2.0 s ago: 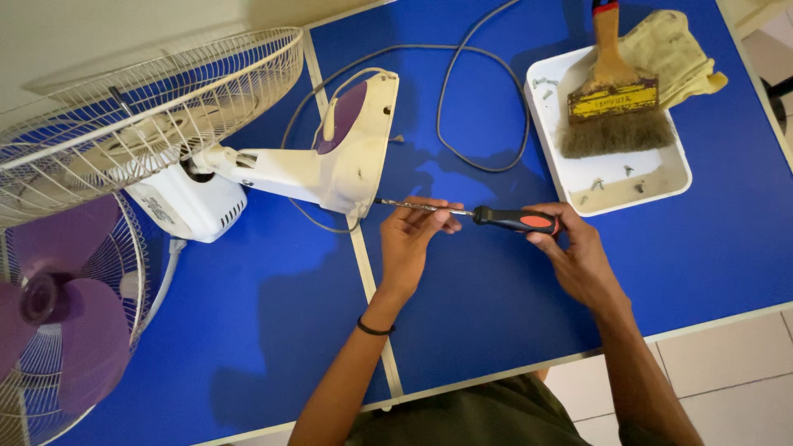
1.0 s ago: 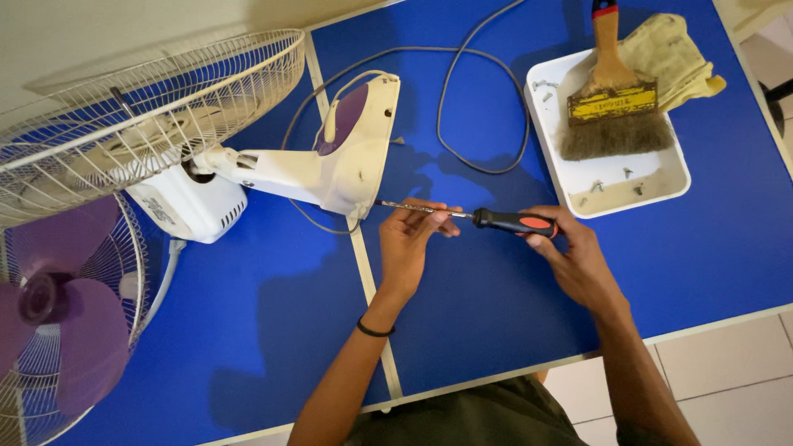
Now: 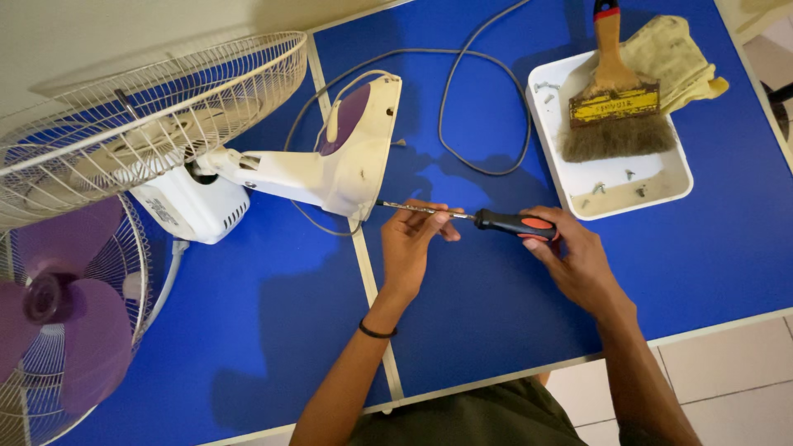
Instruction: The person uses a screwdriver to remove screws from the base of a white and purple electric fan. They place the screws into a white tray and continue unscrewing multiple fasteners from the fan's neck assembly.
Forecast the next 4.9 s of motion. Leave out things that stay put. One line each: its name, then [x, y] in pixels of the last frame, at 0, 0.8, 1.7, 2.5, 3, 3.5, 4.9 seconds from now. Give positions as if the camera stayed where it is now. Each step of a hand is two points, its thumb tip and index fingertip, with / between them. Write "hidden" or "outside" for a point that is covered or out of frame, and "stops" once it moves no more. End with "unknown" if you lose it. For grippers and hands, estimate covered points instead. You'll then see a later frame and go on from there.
screwdriver with black and red handle: [481, 219] [483, 220] [481, 221] [482, 221] [494, 230] [524, 243] [517, 257]
left hand: [444, 211]/[445, 207] [444, 216]/[447, 202] [441, 211]/[449, 207] [442, 211]/[450, 207] [453, 223]/[457, 211] [460, 234]/[457, 222] [593, 198]/[594, 181]
right hand: [525, 240]/[529, 213] [531, 233]/[530, 219] [531, 223]/[526, 235] [535, 218]/[531, 243] [537, 247]/[536, 228] [571, 260]/[575, 230] [597, 200]/[601, 192]

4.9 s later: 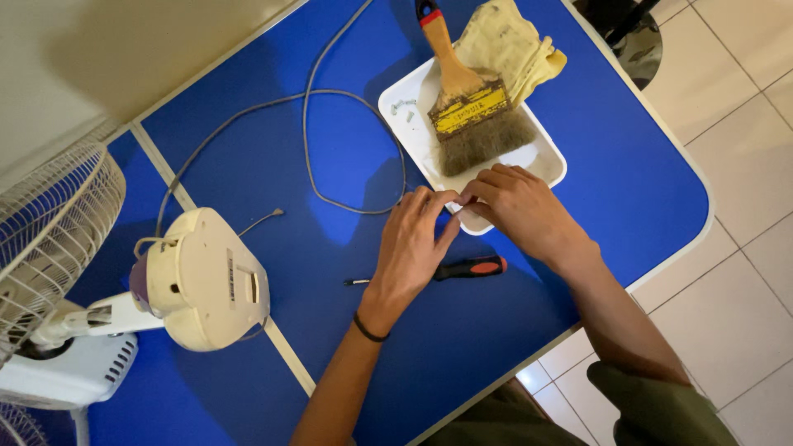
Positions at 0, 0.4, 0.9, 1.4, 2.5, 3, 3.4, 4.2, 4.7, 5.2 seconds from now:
small metal screw: hidden [439, 209] [327, 263] [199, 232] hidden hidden hidden hidden hidden hidden
left hand: [461, 217]/[456, 200] [437, 219]/[431, 207] [336, 308]/[314, 280] [175, 289]/[110, 261] [171, 266]/[121, 249] [176, 274]/[131, 242] [176, 273]/[131, 248] [173, 279]/[139, 258] [179, 281]/[139, 258] [180, 282]/[147, 260]
right hand: [469, 214]/[471, 203] [455, 218]/[448, 204] [359, 270]/[346, 252] [212, 243]/[209, 223] [202, 232]/[195, 216] [199, 231]/[193, 218] [202, 236]/[192, 222] [203, 240]/[185, 229] [215, 232]/[197, 221] [211, 237]/[198, 225]

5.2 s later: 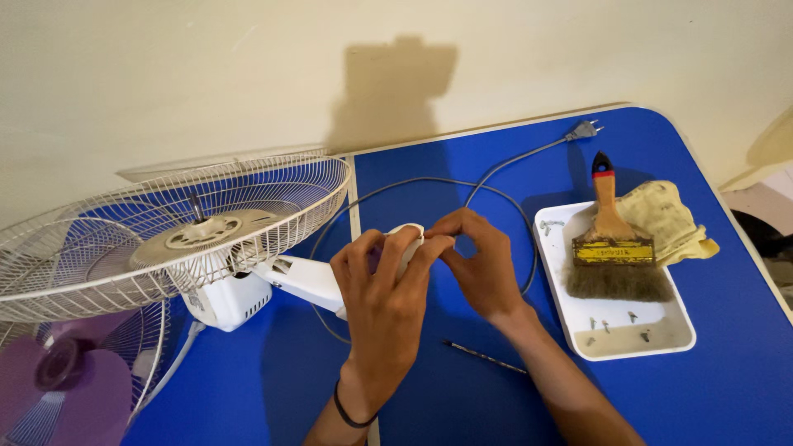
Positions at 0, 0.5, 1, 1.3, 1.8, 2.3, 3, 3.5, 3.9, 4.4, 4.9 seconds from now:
screwdriver with black and red handle: [522, 370] [522, 370] [522, 370] [522, 370] [522, 370] [522, 370] [547, 370] [551, 354] [579, 339] [546, 297] [536, 303]
left hand: [430, 262]/[443, 238] [421, 271]/[444, 237] [413, 277]/[445, 233] [417, 272]/[444, 238] [432, 280]/[447, 251] [498, 352]/[510, 327] [514, 383]/[511, 352] [501, 352]/[507, 341] [506, 331]/[500, 298] [473, 275]/[487, 259] [467, 272]/[481, 264]
right hand: [432, 245]/[433, 233] [425, 248]/[424, 239] [431, 244]/[432, 232] [428, 245]/[423, 239] [434, 249]/[431, 239] [508, 316]/[504, 301] [552, 389]/[549, 359] [553, 386]/[552, 356] [590, 375]/[584, 337] [565, 322]/[562, 288] [554, 327]/[557, 293]

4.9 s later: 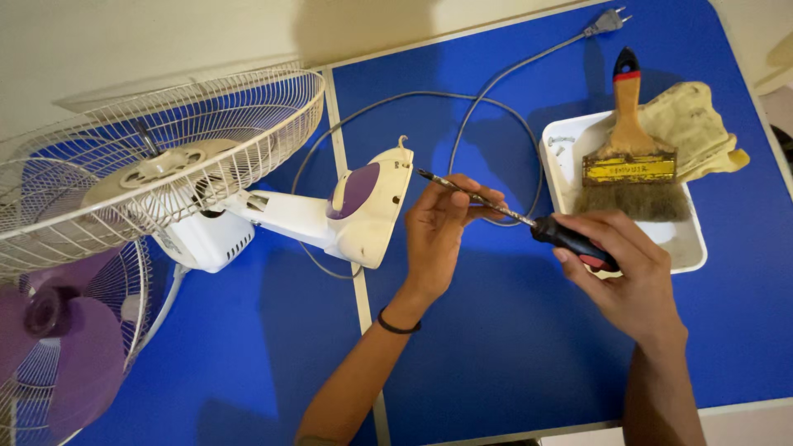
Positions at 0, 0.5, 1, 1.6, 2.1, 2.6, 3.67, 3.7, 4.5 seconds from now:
screwdriver with black and red handle: [540, 228] [539, 232] [542, 234] [550, 224] [554, 220] [560, 220] [569, 222] [568, 221] [578, 212]
left hand: [462, 196]/[478, 187] [458, 198]/[474, 188] [461, 192]/[472, 186] [464, 180]/[468, 184] [468, 180]/[469, 181] [485, 190]/[494, 180] [483, 186]/[487, 177] [482, 186]/[486, 177] [483, 183]/[491, 171]
right hand: [555, 253]/[562, 217] [553, 256]/[562, 218] [571, 249]/[573, 216] [616, 227]/[614, 214] [600, 235]/[609, 211] [600, 237]/[611, 211] [599, 239]/[629, 206] [602, 240]/[630, 202] [636, 223]/[631, 184]

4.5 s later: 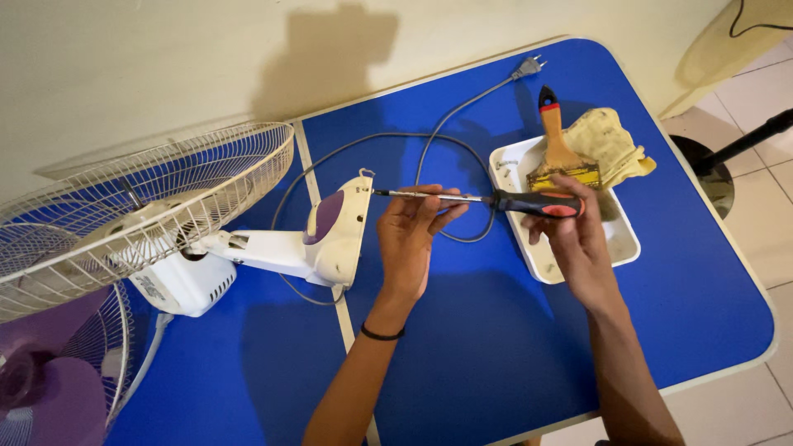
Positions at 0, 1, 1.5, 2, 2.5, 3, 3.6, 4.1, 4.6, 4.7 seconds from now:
screwdriver with black and red handle: [497, 201] [496, 200] [494, 207] stops
left hand: [434, 199]/[441, 189] [432, 198]/[441, 188] [433, 204]/[443, 189] [435, 205]/[441, 194] [435, 207]/[436, 201] [468, 218]/[467, 196] [468, 212]/[465, 195] [470, 212]/[465, 199] [504, 228]/[502, 195] [504, 228]/[501, 197]
right hand: [563, 218]/[553, 188] [548, 216]/[549, 190] [541, 232]/[552, 208] [552, 221]/[548, 202] [535, 240]/[554, 202] [563, 217]/[545, 209] [549, 226]/[542, 206] [549, 228]/[556, 204] [560, 222]/[545, 216] [557, 227]/[553, 209]

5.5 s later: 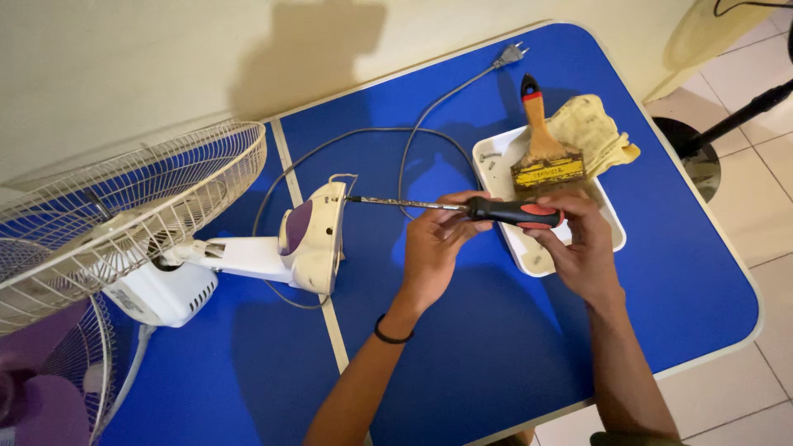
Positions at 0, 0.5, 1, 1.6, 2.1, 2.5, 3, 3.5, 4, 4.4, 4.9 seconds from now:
left hand: [488, 223]/[485, 194] [487, 222]/[488, 194] [491, 226]/[485, 187] [487, 225]/[483, 193] [492, 227]/[487, 199] [496, 234]/[494, 202] [498, 229]/[489, 206] [494, 232]/[490, 206] [500, 235]/[499, 211] [498, 233]/[494, 207] [496, 231]/[491, 209]
right hand: [528, 232]/[548, 200] [527, 236]/[547, 195] [534, 227]/[548, 200] [526, 229]/[543, 200] [526, 234]/[548, 203] [540, 238]/[532, 217] [519, 239]/[537, 206] [526, 243]/[539, 207] [537, 245]/[527, 216] [524, 242]/[529, 219] [514, 242]/[530, 209]

